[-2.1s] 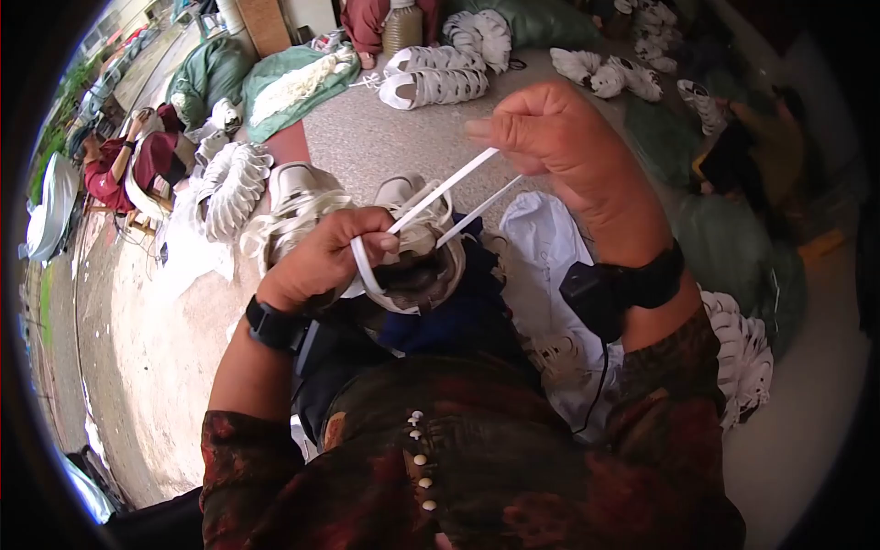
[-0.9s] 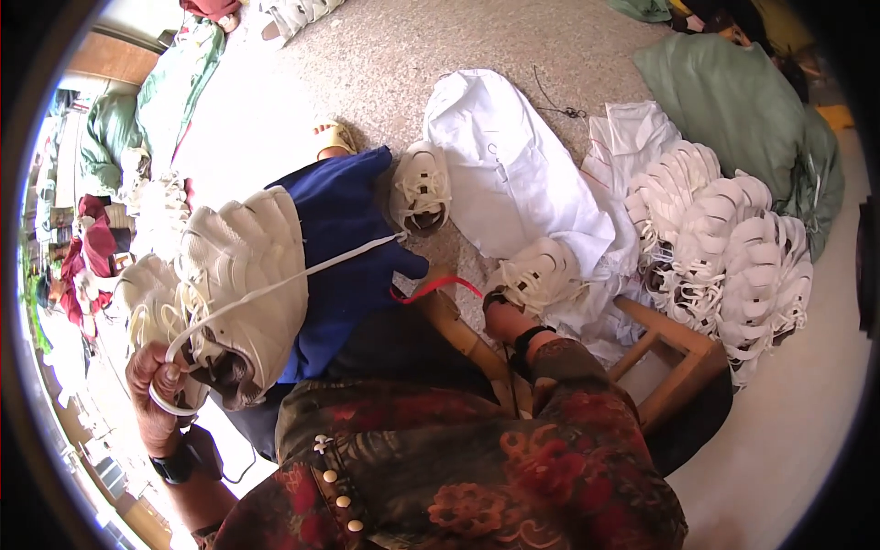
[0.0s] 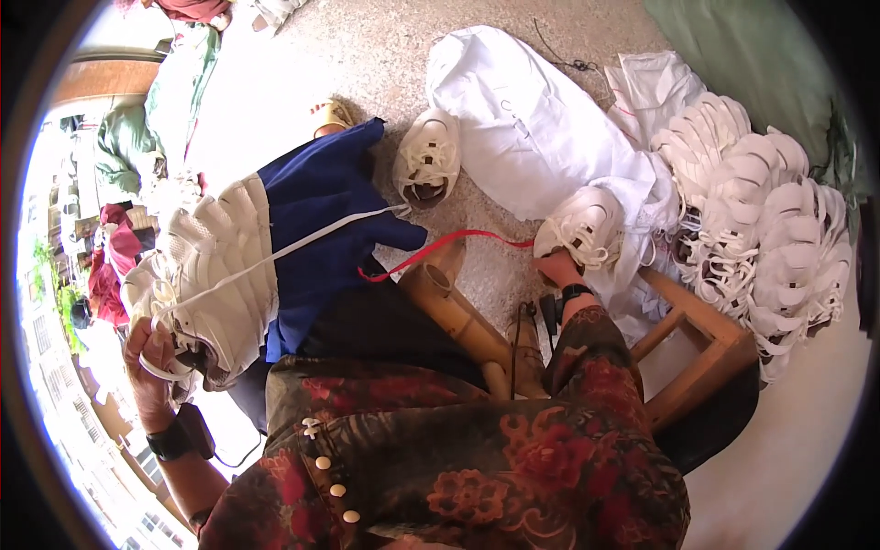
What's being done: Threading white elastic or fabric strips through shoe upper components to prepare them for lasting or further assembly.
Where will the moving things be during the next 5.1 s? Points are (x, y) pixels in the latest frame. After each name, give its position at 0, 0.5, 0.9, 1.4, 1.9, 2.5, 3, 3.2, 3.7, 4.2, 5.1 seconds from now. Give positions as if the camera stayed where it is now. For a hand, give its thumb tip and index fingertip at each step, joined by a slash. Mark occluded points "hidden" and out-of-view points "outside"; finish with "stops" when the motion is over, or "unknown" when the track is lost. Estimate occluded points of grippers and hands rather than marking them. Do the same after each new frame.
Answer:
white fabric strip: (250, 269) (214, 283) (188, 375) (210, 371) (173, 351) (155, 392) (181, 409) (118, 413) (136, 254) (213, 312) (156, 298)
bundle of laced white shoe uppers: (204, 278) (199, 293) (138, 350) (154, 335) (148, 347) (139, 385) (142, 368) (142, 375) (151, 348) (193, 296) (151, 319)
white laced shoe upper: (580, 230) (505, 185) (117, 402) (111, 411) (120, 427) (163, 375) (130, 445) (136, 446) (128, 400) (175, 350) (126, 349)
white laced shoe upper: (428, 158) (428, 158) (428, 158) (428, 158) (428, 158) (428, 158) (428, 158) (428, 158) (428, 158) (432, 154) (469, 125)
left hand: (157, 328)/(161, 345) (168, 329)/(169, 330) (181, 350)/(161, 317) (219, 370)/(186, 317) (158, 344)/(155, 325) (128, 386)/(139, 376) (160, 388)/(160, 370) (170, 403)/(171, 381) (151, 356)/(158, 353) (140, 382)/(144, 367) (134, 355)/(150, 354)
right hand: (531, 262)/(544, 253) (592, 186)/(563, 158) (248, 454)/(196, 350) (183, 441)/(174, 340) (171, 430)/(151, 343) (223, 361)/(219, 328) (154, 421)/(164, 404) (74, 435)/(90, 434) (123, 29)/outside (462, 215)/(463, 212) (493, 106)/(488, 96)

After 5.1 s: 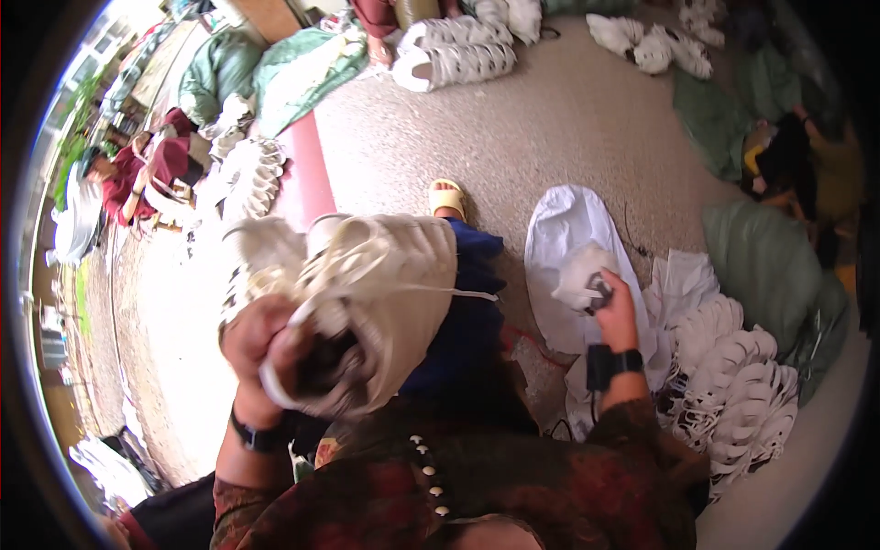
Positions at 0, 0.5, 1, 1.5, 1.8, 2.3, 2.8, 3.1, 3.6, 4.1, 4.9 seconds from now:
white fabric strip: (371, 289) (316, 400) (329, 384) (261, 354) (318, 425) (322, 431) (209, 462) (204, 457) (199, 464) (241, 413) (314, 402)
bundle of laced white shoe uppers: (344, 302) (243, 335) (248, 322) (240, 347) (226, 354) (245, 334) (193, 435) (228, 400) (273, 426) (280, 361) (269, 352)
white laced shoe upper: (587, 278) (363, 340) (291, 380) (292, 384) (267, 316) (207, 439) (252, 428) (293, 326) (369, 280) (368, 271) (337, 296)
left hand: (295, 325)/(297, 331) (356, 385)/(353, 374) (354, 378)/(367, 365) (253, 339)/(293, 354) (288, 413)/(315, 390) (337, 381)/(339, 342) (224, 376)/(273, 356) (145, 396)/(184, 416) (103, 489)/(141, 501) (183, 424)/(207, 399) (289, 407)/(284, 389)
right hand: (605, 272)/(599, 260) (406, 478)/(388, 402) (386, 484)/(354, 364) (370, 442)/(381, 410) (340, 367)/(371, 314) (222, 439)/(262, 420) (182, 518)/(151, 499) (258, 451)/(242, 405) (291, 381)/(276, 355) (278, 365)/(297, 362) (288, 358)/(317, 356)

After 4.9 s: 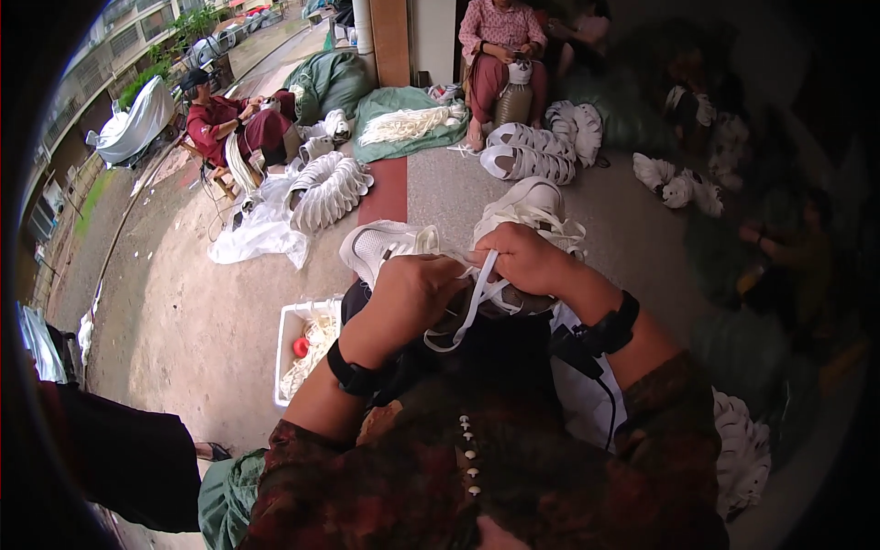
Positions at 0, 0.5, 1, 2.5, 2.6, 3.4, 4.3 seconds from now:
white fabric strip: (477, 296) (467, 310) (502, 296) (517, 311) (512, 308) (453, 279) (486, 278)
bundle of laced white shoe uppers: (467, 247) (474, 241) (468, 251) (485, 263) (481, 261) (471, 265) (473, 258)
white laced shoe upper: (529, 231) (537, 214) (526, 224) (554, 242) (553, 238) (543, 244) (551, 238)
left hand: (465, 288)/(467, 275) (475, 250)/(490, 244) (459, 239)/(446, 245) (477, 260)/(453, 263) (485, 279)/(459, 272) (418, 247)/(438, 271) (483, 268)/(486, 257)
right hand: (474, 259)/(489, 268) (490, 260)/(496, 256) (524, 268)/(537, 270) (538, 270)/(549, 302) (519, 266)/(534, 300) (474, 265)/(481, 270) (493, 267)/(490, 263)

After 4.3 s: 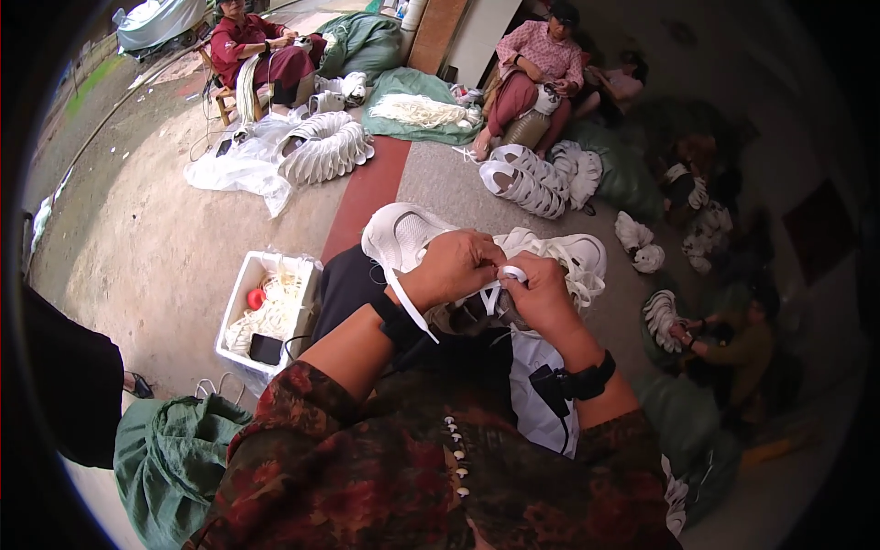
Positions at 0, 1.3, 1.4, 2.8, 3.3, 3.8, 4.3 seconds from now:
white fabric strip: (495, 286) (491, 285) (492, 289) (741, 485) (641, 523) hidden hidden
bundle of laced white shoe uppers: (488, 264) (488, 265) (493, 267) (761, 457) (666, 519) (658, 531) (654, 504)
left hand: (494, 276)/(499, 267) (475, 239)/(484, 233) (481, 244)/(490, 236) (742, 475)/(778, 460) (556, 403)/(567, 402) (490, 372)/(494, 372) (445, 355)/(450, 354)
right hand: (506, 278)/(505, 274) (501, 316)/(513, 328) (498, 328)/(512, 339) (713, 474)/(726, 454) (643, 488)/(639, 478) (652, 520)/(641, 521) (613, 513)/(629, 518)

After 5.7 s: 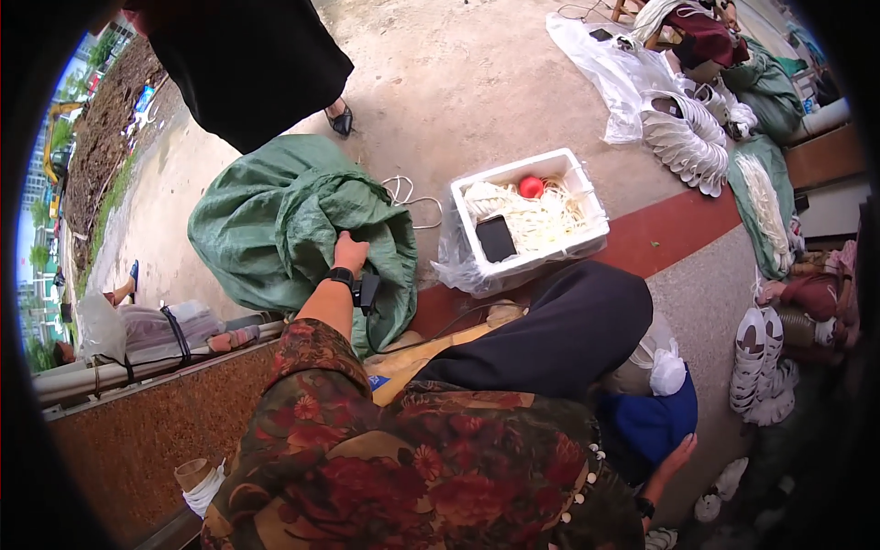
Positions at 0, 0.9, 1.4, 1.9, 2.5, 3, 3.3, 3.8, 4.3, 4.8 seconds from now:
left hand: (363, 245)/(350, 232) (329, 227)/(322, 215) unknown

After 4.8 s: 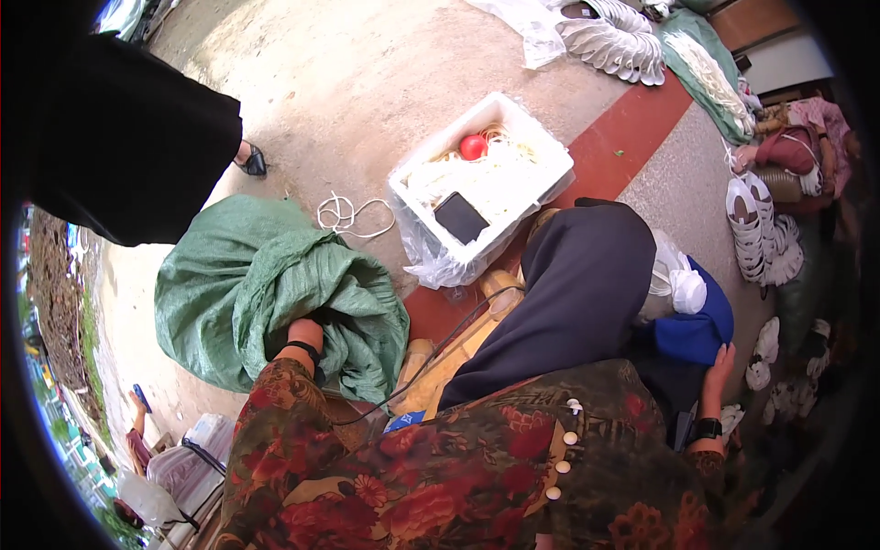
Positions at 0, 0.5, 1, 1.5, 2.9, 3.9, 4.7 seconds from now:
green woven sack: (275, 296) (285, 309) (480, 426) (480, 426) (480, 426) (480, 426) hidden
bundle of unlaced white shoe uppers: hidden hidden (525, 349) (764, 448) (747, 412) (613, 386) (609, 385)
left hand: (314, 335)/(312, 334) (285, 359)/(280, 362) (386, 415)/(358, 454) unknown
right hand: (723, 346)/(727, 340) (712, 340)/(718, 334) (705, 339)/(714, 333) (638, 340)/(662, 273) (771, 406)/(764, 415) (560, 392)/(559, 392) (583, 381)/(586, 380)

